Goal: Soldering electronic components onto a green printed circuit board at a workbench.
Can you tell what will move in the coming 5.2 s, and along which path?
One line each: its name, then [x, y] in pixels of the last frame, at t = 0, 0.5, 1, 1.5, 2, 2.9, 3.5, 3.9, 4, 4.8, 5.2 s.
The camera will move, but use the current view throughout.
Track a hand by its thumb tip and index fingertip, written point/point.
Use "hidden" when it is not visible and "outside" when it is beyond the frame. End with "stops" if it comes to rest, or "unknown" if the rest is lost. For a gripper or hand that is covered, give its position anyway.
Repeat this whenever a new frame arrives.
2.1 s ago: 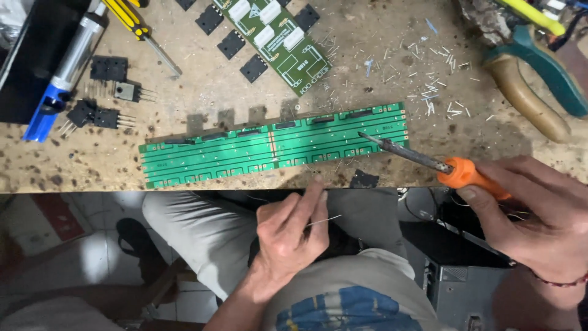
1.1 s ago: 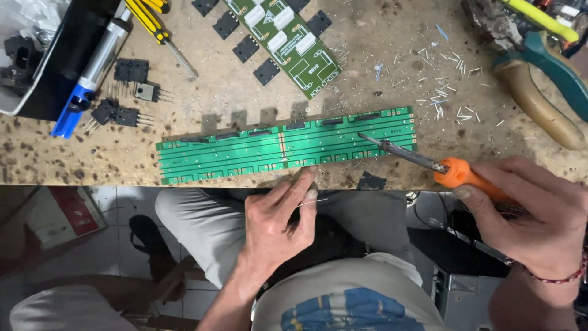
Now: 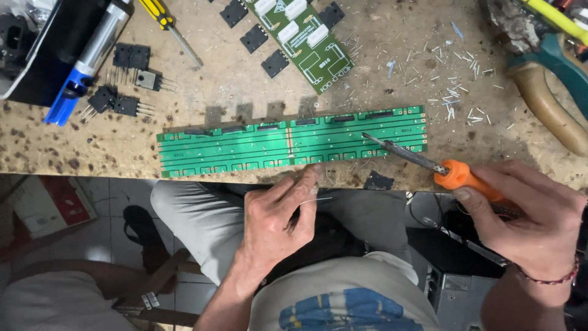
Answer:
orange-handled soldering iron: [453, 175] [452, 176] [456, 184] [380, 200] [371, 202] [400, 173] [412, 173] [407, 171] [405, 167] stops
thin piece of solder wire: [315, 200] [314, 209] [311, 205] [332, 220] [308, 245] [282, 213] [285, 178] [281, 170] [282, 168] stops
left hand: [308, 186]/[319, 167] [308, 185]/[314, 187] [315, 208]/[314, 200] [326, 222]/[326, 211] [323, 223]/[317, 218] [273, 172]/[272, 173] [274, 156]/[281, 170] [279, 157]/[290, 161] [282, 156]/[292, 161] [282, 155]/[293, 159] [286, 152]/[294, 156]
right hand: [462, 180]/[476, 172] [459, 181]/[474, 174] [443, 200]/[454, 196] [340, 222]/[336, 215] [338, 221]/[340, 228] [384, 197]/[393, 183] [430, 194]/[431, 156] [429, 189]/[421, 155] [431, 188]/[422, 153] [424, 190]/[417, 151] [426, 190]/[416, 152]

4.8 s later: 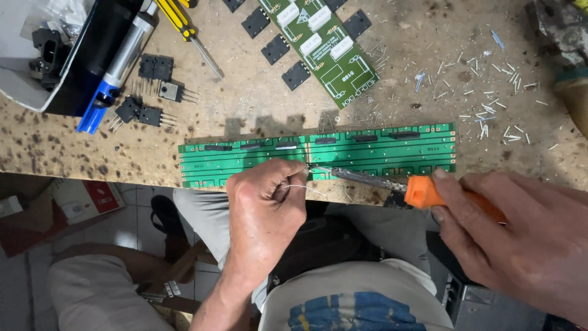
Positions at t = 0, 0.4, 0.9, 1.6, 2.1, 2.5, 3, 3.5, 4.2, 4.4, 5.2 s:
thin piece of solder wire: [300, 186] [299, 185] [269, 202] [230, 225] [290, 205] [273, 183] [283, 181] [282, 181] [278, 181] stops
left hand: [297, 173]/[307, 179] [300, 171]/[308, 175] [272, 199]/[276, 170] [231, 258]/[268, 206] [269, 217]/[279, 206] [266, 191]/[265, 193] [274, 183]/[276, 191] [272, 183]/[275, 191] [269, 183]/[271, 190] stops

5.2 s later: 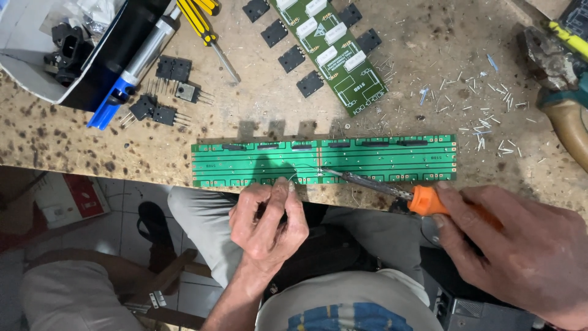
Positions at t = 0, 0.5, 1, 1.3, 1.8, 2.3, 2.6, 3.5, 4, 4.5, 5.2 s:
thin piece of solder wire: [291, 177] [296, 180] [294, 170] [299, 169] [305, 169] stops
left hand: [284, 181]/[285, 186] [290, 183]/[289, 187] [288, 171]/[294, 170] [293, 169]/[299, 168] [297, 168]/[301, 168] [297, 167]/[302, 170] stops

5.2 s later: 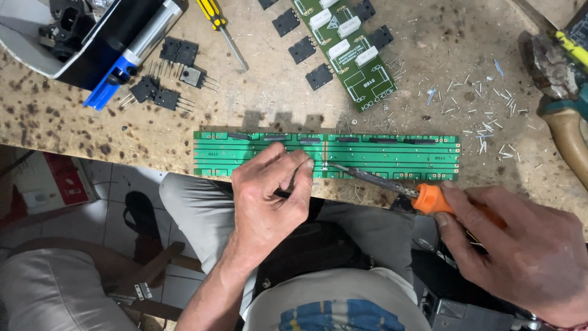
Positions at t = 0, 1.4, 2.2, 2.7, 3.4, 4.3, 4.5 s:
orange-handled soldering iron: [428, 199] [429, 199] [430, 199] [429, 198] [430, 198] [421, 216] [422, 217]
thin piece of solder wire: [314, 161] [315, 161] [316, 160] [314, 161] [310, 161] [307, 175] [311, 174]
left hand: [304, 159]/[310, 166] [305, 158]/[308, 171] [306, 157]/[309, 170] [304, 156]/[305, 173] [301, 161]/[304, 170] [300, 176]/[303, 173] [304, 175]/[304, 172]
right hand: [446, 215]/[447, 188] [449, 216]/[448, 189] [449, 213]/[449, 188] [448, 213]/[447, 186] [447, 217]/[448, 190] [434, 247]/[444, 214] [434, 250]/[443, 215]

